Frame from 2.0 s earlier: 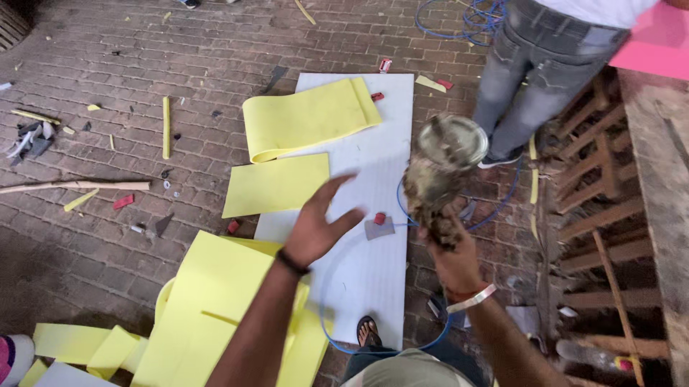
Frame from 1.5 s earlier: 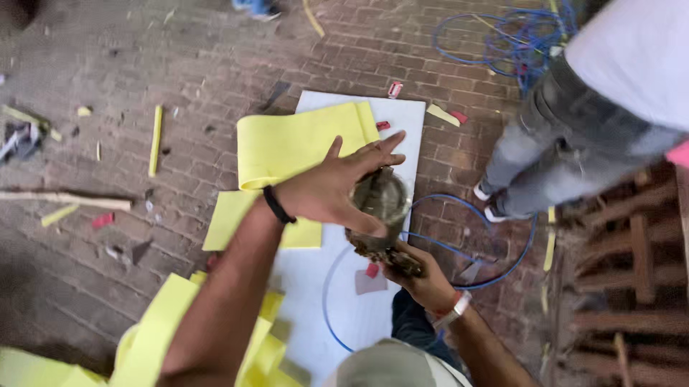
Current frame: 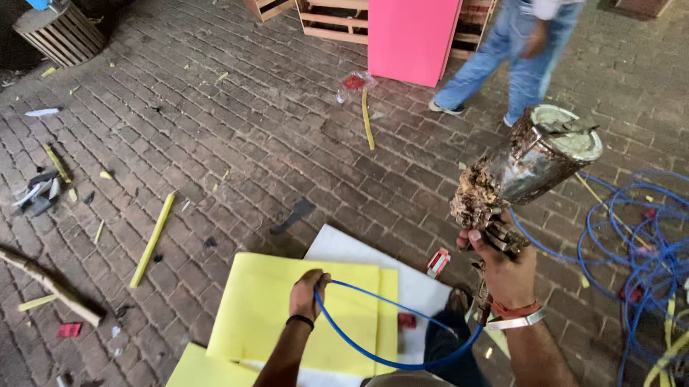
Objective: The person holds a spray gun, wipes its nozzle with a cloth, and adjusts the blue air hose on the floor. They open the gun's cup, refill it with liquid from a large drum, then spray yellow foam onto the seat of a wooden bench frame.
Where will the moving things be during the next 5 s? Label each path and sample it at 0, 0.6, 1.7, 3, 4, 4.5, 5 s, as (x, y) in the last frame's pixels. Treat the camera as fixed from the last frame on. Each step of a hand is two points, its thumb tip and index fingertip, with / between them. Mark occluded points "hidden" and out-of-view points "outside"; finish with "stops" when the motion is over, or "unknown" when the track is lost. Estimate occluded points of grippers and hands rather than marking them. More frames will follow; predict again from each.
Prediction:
glue-crusted spray gun with metal cup: (510, 183) (613, 68) outside outside outside outside outside
blue air hose: (342, 333) (398, 217) (540, 151) (538, 41) (578, 36) (569, 42) (571, 42)
left hand: (326, 274)/(324, 279) (395, 134)/(387, 147) (469, 63)/(465, 59) outside outside outside outside
right hand: (476, 232)/(480, 219) (571, 116)/(575, 102) outside outside outside outside outside

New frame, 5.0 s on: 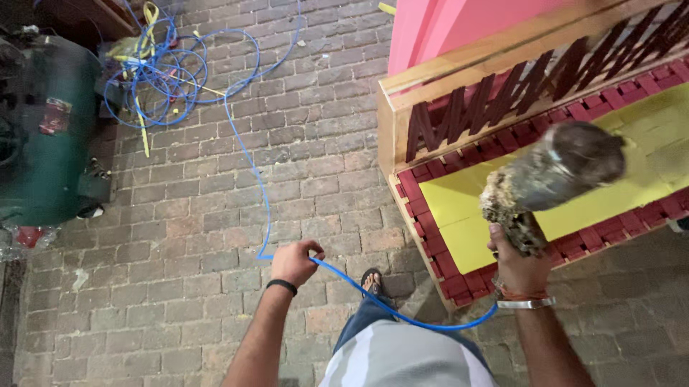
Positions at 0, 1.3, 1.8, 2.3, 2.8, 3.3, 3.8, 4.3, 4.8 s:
glue-crusted spray gun with metal cup: (533, 188) (537, 191) (533, 185) (554, 165) (580, 164) (658, 195) outside outside (632, 164)
blue air hose: (339, 274) (388, 297) (391, 305) (430, 303) (436, 295) (444, 286) (505, 271) (448, 263) (454, 296)
left hand: (322, 257)/(319, 254) (369, 286)/(367, 282) (371, 295)/(368, 291) (402, 295)/(400, 288) (412, 282)/(406, 278) (419, 272)/(416, 265) (473, 260)/(470, 253) (429, 254)/(424, 243) (434, 290)/(420, 287)
right hand: (494, 223)/(495, 230) (517, 234)/(524, 222) (517, 227)/(522, 211) (540, 206)/(547, 185) (563, 204)/(575, 182) (617, 224)/(644, 213) outside (653, 227)/(654, 225) (599, 196)/(604, 190)

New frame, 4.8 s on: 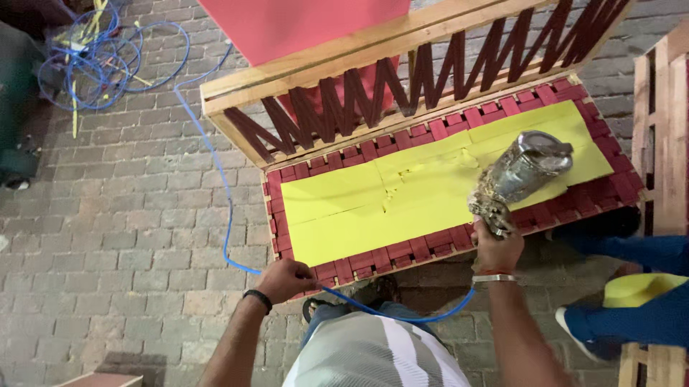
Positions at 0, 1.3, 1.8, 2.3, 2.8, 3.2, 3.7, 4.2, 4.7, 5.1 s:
glue-crusted spray gun with metal cup: (508, 183) (469, 161) (454, 163) (427, 170) (416, 158) (409, 157) (393, 165) (385, 173) (442, 184) (504, 190)
left hand: (318, 286)/(311, 283) (312, 292)/(302, 279) (315, 296)/(308, 283) (317, 296)/(309, 282) (314, 292)/(302, 278) (309, 296)/(299, 283) (310, 295)/(298, 279) (309, 299)/(299, 285) (320, 291)/(313, 276) (332, 276)/(321, 259)
right hand: (478, 211)/(485, 206) (444, 198)/(455, 185) (435, 204)/(446, 189) (421, 212)/(435, 190) (409, 200)/(421, 179) (399, 202)/(408, 182) (390, 208)/(400, 185) (387, 215)/(395, 192) (428, 221)/(443, 201) (473, 221)/(494, 207)

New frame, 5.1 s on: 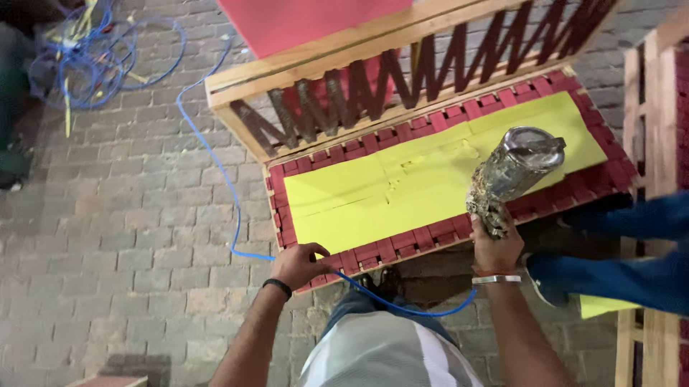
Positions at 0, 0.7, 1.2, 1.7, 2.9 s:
glue-crusted spray gun with metal cup: (504, 181) (535, 176) (562, 167) (591, 166) (631, 142)
blue air hose: (350, 279) (377, 272) (393, 266) (382, 282) (425, 270)
left hand: (336, 271)/(324, 255) (359, 258)/(349, 243) (373, 251)/(360, 237) (410, 246)/(404, 252) (505, 264)/(493, 291)
right hand: (474, 212)/(494, 198) (502, 211)/(511, 206) (532, 199)/(538, 194) (549, 199)/(551, 197) (583, 171)/(581, 174)

